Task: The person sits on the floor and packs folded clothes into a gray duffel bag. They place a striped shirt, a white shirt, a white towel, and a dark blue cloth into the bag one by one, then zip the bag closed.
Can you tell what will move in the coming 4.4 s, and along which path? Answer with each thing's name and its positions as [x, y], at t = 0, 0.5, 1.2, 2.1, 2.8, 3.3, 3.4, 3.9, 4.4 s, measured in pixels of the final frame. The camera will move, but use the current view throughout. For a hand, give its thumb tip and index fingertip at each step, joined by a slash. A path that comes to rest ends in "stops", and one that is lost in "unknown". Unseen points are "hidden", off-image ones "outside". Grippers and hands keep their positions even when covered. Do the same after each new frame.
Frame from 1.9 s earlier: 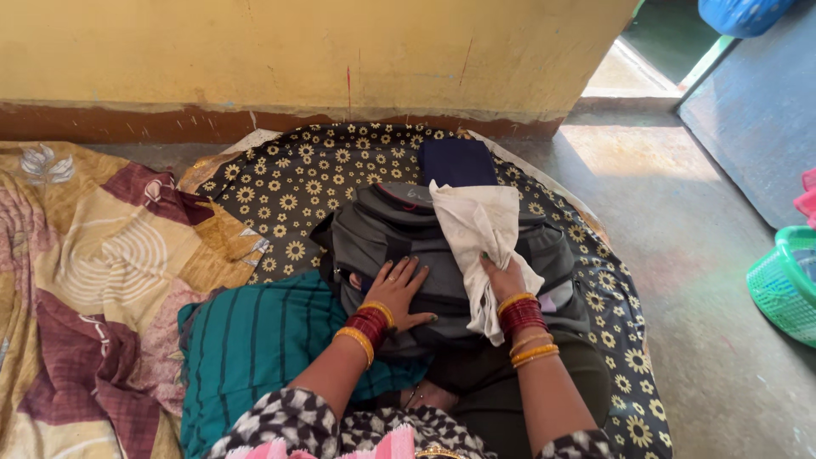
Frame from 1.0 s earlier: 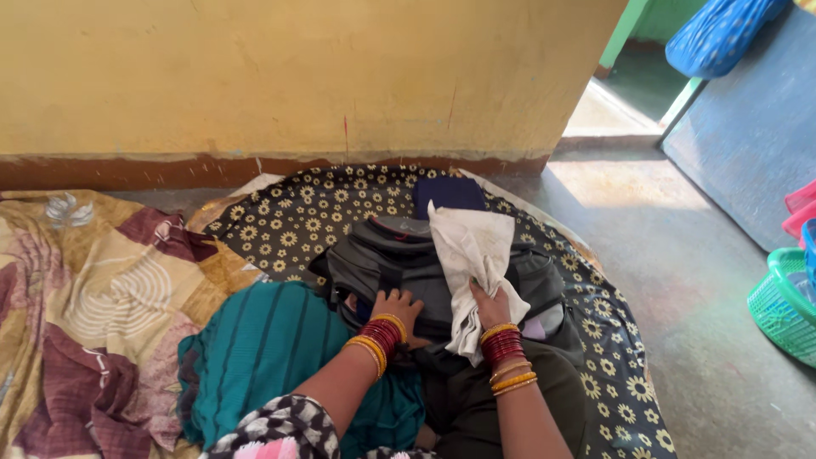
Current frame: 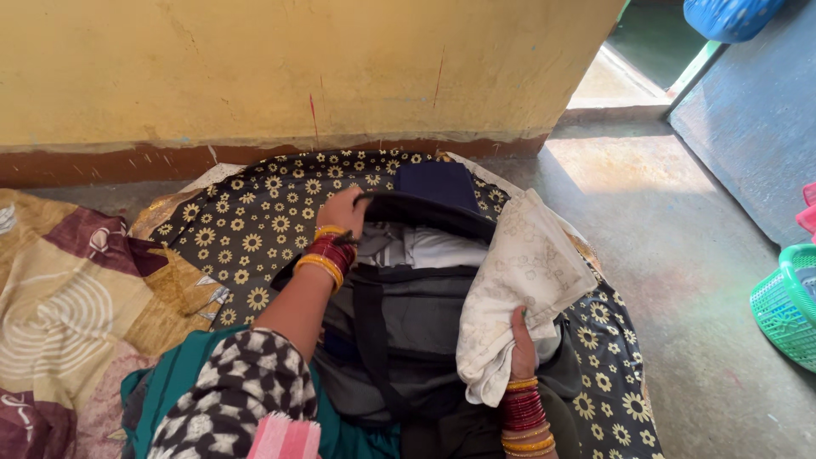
gray duffel bag: [423, 312] [417, 320] [421, 321] [419, 324] [418, 324] [426, 337] [425, 336] [430, 321] [422, 312]
folded white towel: [523, 283] [518, 282] [519, 285] [543, 268] [492, 224] [435, 288] [435, 287] [434, 304] [432, 262]
left hand: [365, 197]/[360, 204] [387, 266]/[367, 271] [390, 254]/[371, 272] [385, 243]/[372, 263] [376, 242]/[369, 263] [374, 249]/[375, 252] [374, 251]/[375, 252] [376, 202]/[370, 208] [376, 209]/[367, 212]
right hand: [521, 309]/[500, 293] [517, 308]/[498, 295] [520, 308]/[495, 296] [543, 288]/[513, 285] [514, 290]/[523, 259] [413, 339]/[415, 282] [415, 331]/[414, 283] [432, 346]/[419, 306] [426, 292]/[410, 253]

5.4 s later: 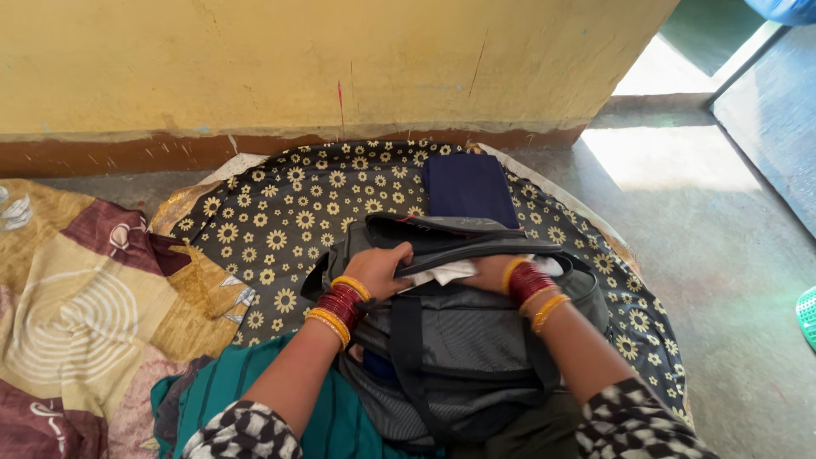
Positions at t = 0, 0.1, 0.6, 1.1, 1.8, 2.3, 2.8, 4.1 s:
folded white towel: [453, 270] [459, 269] [475, 271] [486, 270] [455, 283] hidden hidden hidden
left hand: [410, 281]/[405, 261] [404, 279]/[407, 261] [415, 283]/[404, 269] [415, 288]/[403, 267] [441, 277]/[457, 270] [473, 305]/[475, 286] [442, 303]/[434, 291] [396, 285]/[393, 280]
right hand: [460, 280]/[463, 257] [482, 276]/[486, 253] [492, 279]/[501, 254] [511, 287]/[530, 261] [508, 276]/[508, 272] [508, 276]/[503, 272] [505, 278]/[503, 274] [519, 282]/[529, 273]

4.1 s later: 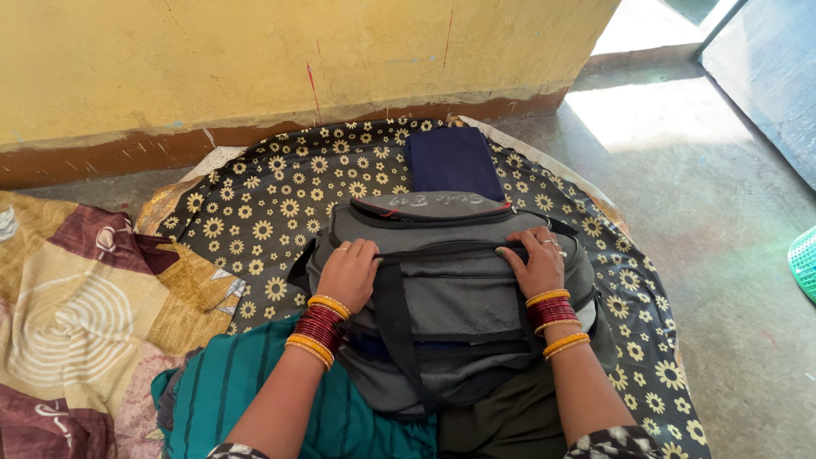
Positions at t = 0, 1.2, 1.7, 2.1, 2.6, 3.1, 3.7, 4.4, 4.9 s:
folded navy blue shirt: [453, 162] [453, 162] [453, 162] [454, 162] [451, 158] [487, 153] [472, 174] [418, 267] [434, 313]
left hand: [377, 261]/[374, 257] [444, 231]/[436, 211] [441, 236]/[434, 213] [442, 237]/[434, 214] [442, 237]/[434, 215] [440, 237]/[432, 215] [434, 221]/[423, 207] [351, 282]/[358, 264] [371, 331]/[385, 309]
right hand: [501, 249]/[511, 239] [480, 176]/[493, 181] [465, 184]/[488, 170] [480, 188]/[506, 193] [482, 162]/[480, 160] [536, 146]/[535, 141] [529, 181]/[524, 168] [482, 313]/[461, 307] [465, 310]/[450, 307]

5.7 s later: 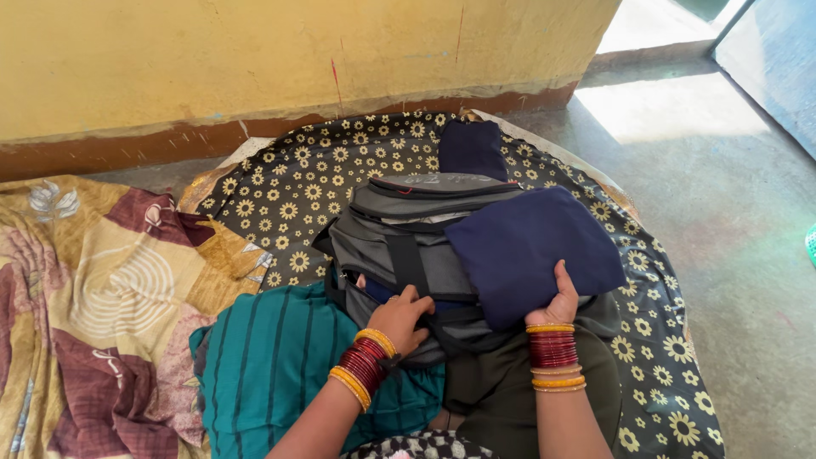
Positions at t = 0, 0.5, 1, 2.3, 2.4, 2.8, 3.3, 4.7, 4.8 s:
gray duffel bag: [444, 270] [442, 272] [448, 271] [466, 273] [467, 279] [469, 275] [468, 264] stops
folded navy blue shirt: [533, 252] [530, 253] [545, 250] [584, 208] [481, 230] [444, 257] [422, 282] [443, 290] [443, 290]
left hand: [423, 336]/[429, 313] [431, 329]/[425, 311] [426, 315]/[425, 301] [428, 192]/[424, 193] [425, 191]/[422, 196] [432, 193]/[430, 196] [432, 233]/[426, 235] [415, 331]/[438, 313] [422, 332]/[447, 314]
right hand: [561, 262]/[549, 256] [572, 266]/[559, 255] [611, 268]/[585, 249] [543, 254]/[580, 235] [479, 275]/[488, 228] [441, 307]/[404, 263] [448, 284]/[434, 248] [508, 318]/[509, 314] [507, 315]/[509, 310]

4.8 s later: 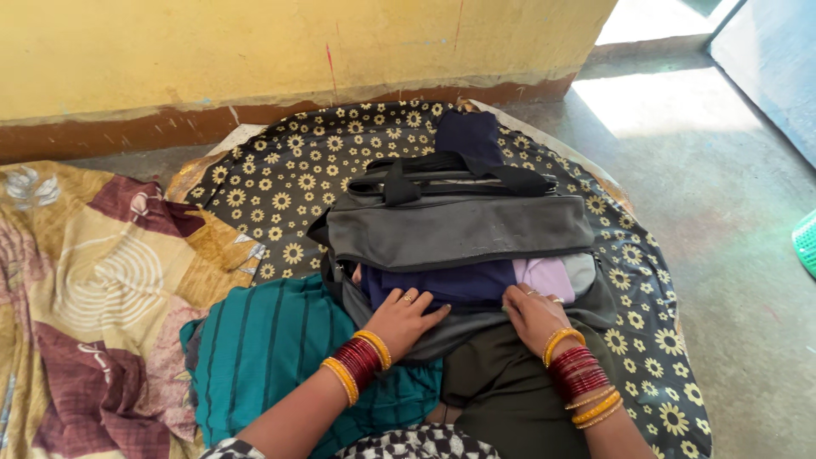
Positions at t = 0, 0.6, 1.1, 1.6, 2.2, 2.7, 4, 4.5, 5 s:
gray duffel bag: [462, 258] [457, 258] [454, 264] [454, 264] [454, 264] [454, 264] [452, 274] [457, 259] [453, 246]
small folded dark navy cloth: [468, 136] [468, 136] [468, 136] [466, 148] [472, 147] [599, 108] [531, 246] [540, 250] [523, 271]
left hand: [420, 323]/[446, 305] [414, 303]/[399, 298] [448, 237]/[426, 226] [471, 258]/[453, 239] [472, 260]/[453, 242] [474, 239]/[452, 227] [524, 175]/[521, 171] [535, 186]/[528, 185] [493, 264]/[492, 244]
right hand: [506, 307]/[508, 302] [515, 290]/[516, 283] [495, 168]/[491, 169] [476, 165]/[507, 149] [481, 141]/[485, 146] [641, 102]/[635, 87] [566, 256]/[560, 250] [499, 263]/[530, 222] [527, 252]/[540, 234]

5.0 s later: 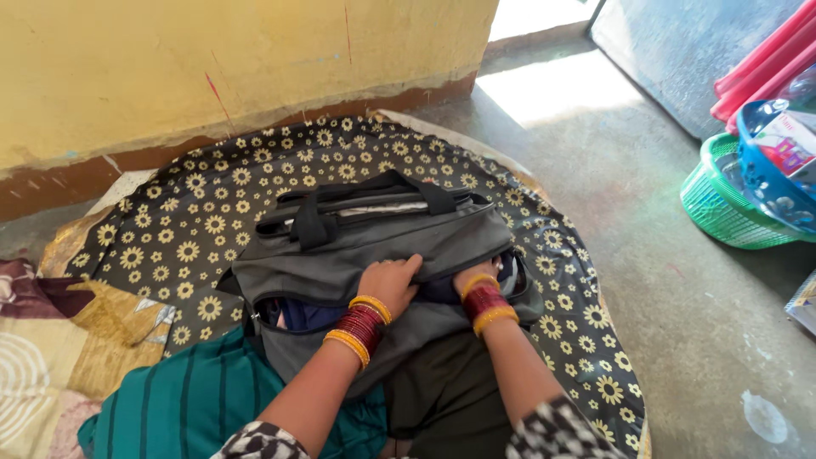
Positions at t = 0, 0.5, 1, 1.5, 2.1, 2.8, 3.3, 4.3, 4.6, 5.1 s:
gray duffel bag: [383, 268] [381, 269] [382, 269] [385, 270] [382, 273] [394, 257] [376, 259] [395, 266] stops
small folded dark navy cloth: [453, 283] [470, 281] [470, 281] hidden hidden hidden hidden hidden hidden hidden
left hand: [418, 285]/[414, 266] [416, 321]/[416, 278] [387, 319]/[378, 317] [366, 305]/[364, 275] [354, 291]/[351, 286] [336, 235]/[332, 237] [228, 304]/[196, 285] [217, 313]/[221, 300] [224, 288]/[239, 305] [217, 293]/[218, 309]
right hand: [456, 260]/[465, 240] [484, 309]/[483, 298] [414, 327]/[403, 302] [493, 259]/[496, 246] [493, 263]/[495, 262] [473, 208]/[479, 214] [435, 232]/[443, 220] [201, 315]/[233, 312] [199, 320]/[222, 315] [198, 307]/[220, 306]

